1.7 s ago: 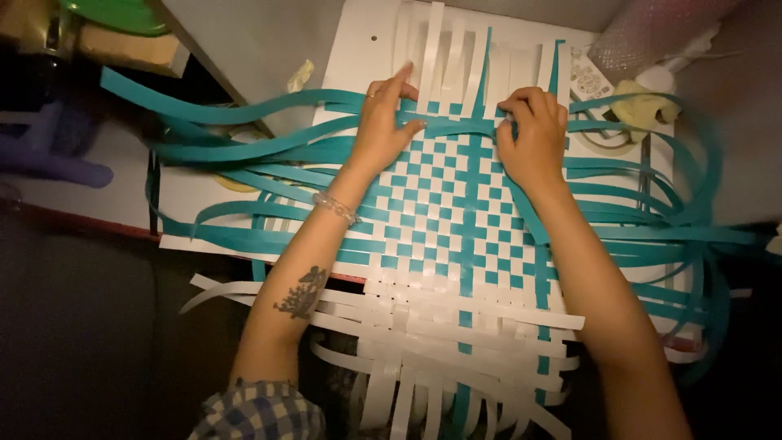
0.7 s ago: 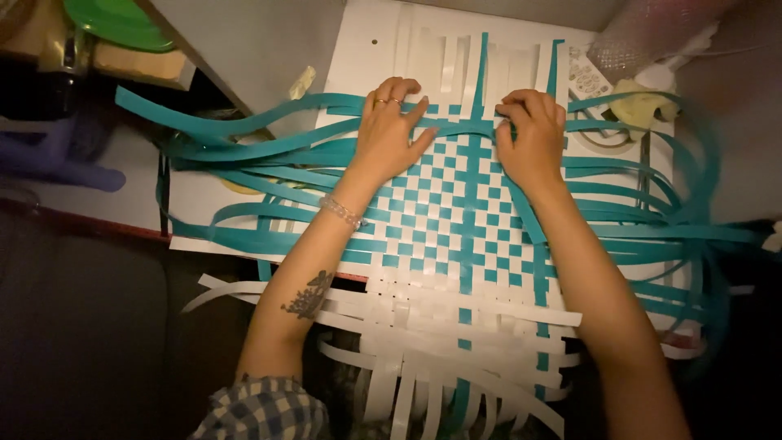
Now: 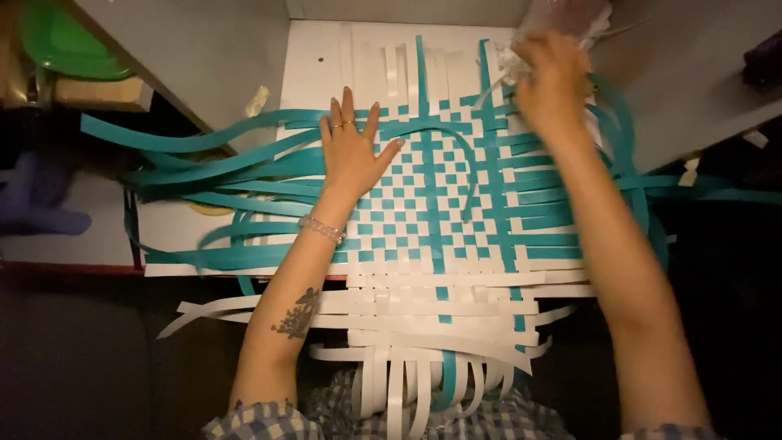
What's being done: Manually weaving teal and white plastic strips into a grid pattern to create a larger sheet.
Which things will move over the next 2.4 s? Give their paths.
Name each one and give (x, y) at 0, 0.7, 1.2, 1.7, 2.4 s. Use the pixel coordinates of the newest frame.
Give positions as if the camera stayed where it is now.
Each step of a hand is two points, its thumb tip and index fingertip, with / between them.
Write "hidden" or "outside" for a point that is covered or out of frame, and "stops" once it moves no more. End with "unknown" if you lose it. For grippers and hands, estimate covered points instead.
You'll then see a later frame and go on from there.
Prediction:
right hand: (530, 75)/(519, 43) (426, 356)/(346, 391) (530, 327)/(477, 307) (562, 301)/(546, 286) (599, 178)/(612, 180)

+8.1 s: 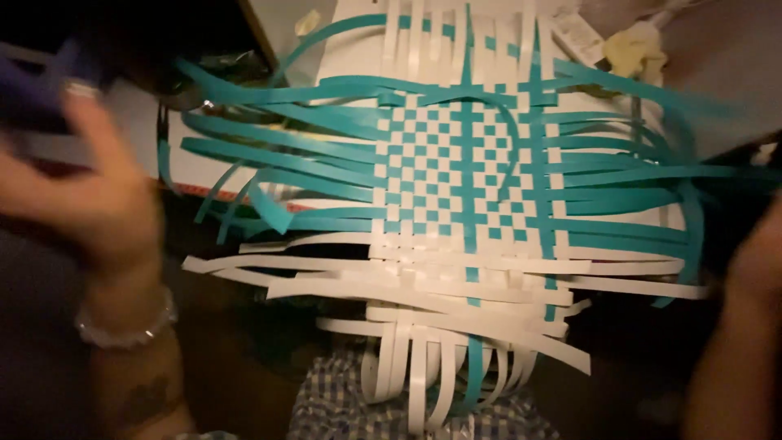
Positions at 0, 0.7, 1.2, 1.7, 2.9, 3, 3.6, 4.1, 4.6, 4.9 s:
long teal plastic strip: (450, 29) (461, 29) (453, 47) (451, 57) (456, 76) (455, 76) (453, 75) (467, 76) stops
left hand: (76, 96)/(0, 134) (410, 66)/(399, 6) (406, 75)/(393, 41) (411, 82)/(412, 55) (424, 89)/(414, 84) (424, 89)/(415, 79) (418, 93)/(409, 90) (420, 90)/(415, 86) (422, 87)/(416, 80) (420, 88)/(415, 79)
right hand: (739, 193)/(743, 187) (504, 88)/(512, 46) (503, 76)/(505, 52) (500, 86)/(510, 49) (506, 84)/(500, 80) (506, 85)/(501, 80) (515, 78)/(495, 63) (556, 81)/(547, 64) (554, 89)/(542, 82) (550, 91)/(540, 81)

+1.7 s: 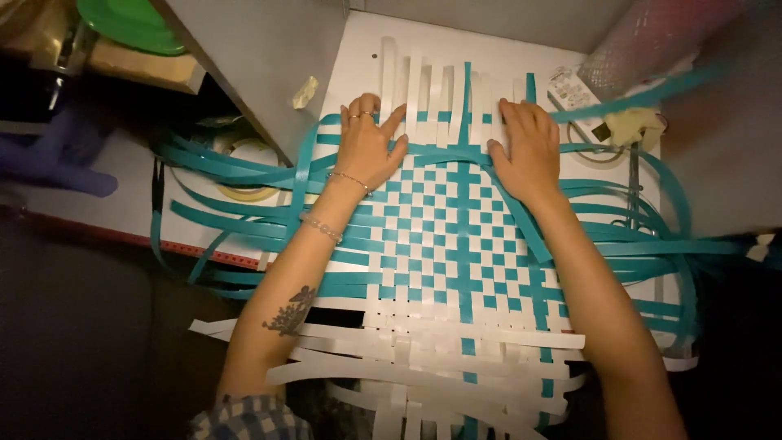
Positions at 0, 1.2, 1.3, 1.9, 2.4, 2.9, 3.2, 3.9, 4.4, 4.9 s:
long teal plastic strip: (442, 117) (447, 138) (447, 139) (444, 138) (458, 138) stops
left hand: (403, 136)/(404, 109) (416, 144)/(406, 139) (416, 143)/(407, 134) (410, 146)/(401, 144) (412, 143)/(408, 141) (414, 142)/(408, 136) (412, 142)/(407, 134) (415, 146)/(405, 140) stops
right hand: (492, 141)/(502, 105) (498, 141)/(492, 137) (498, 142)/(493, 137) (507, 137)/(486, 123) (548, 139)/(539, 121) (545, 146)/(534, 139) (542, 147)/(531, 137) (535, 110)/(517, 106) (514, 108)/(510, 74) (517, 112)/(501, 74)

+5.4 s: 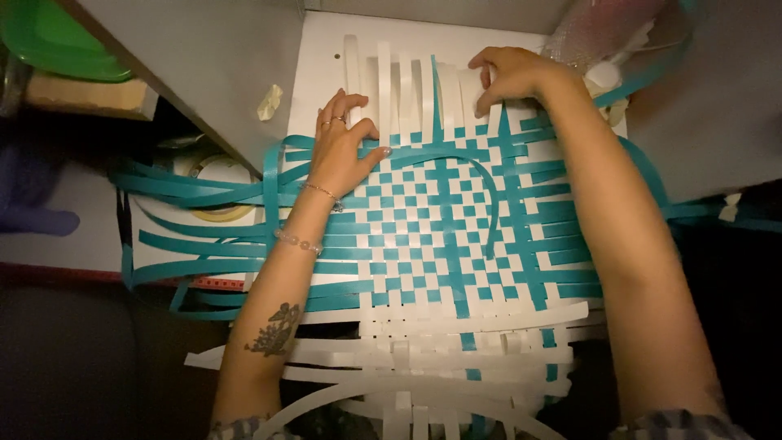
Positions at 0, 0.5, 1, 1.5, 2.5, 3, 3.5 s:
white plastic strip: (495, 108) (497, 97) (492, 101) (490, 126) (486, 124) (483, 128) (482, 131)
left hand: (387, 150)/(376, 144) (386, 150)/(375, 146) (386, 151)/(374, 146) (388, 148)/(376, 143) (397, 167)/(375, 114) (398, 167)/(375, 96) (397, 168)/(369, 91)
right hand: (481, 117)/(470, 67) (472, 78)/(480, 56) (484, 73)/(487, 71) (490, 140)/(496, 121) (480, 146)/(480, 113) (479, 143)/(479, 121) (478, 137)/(481, 135)

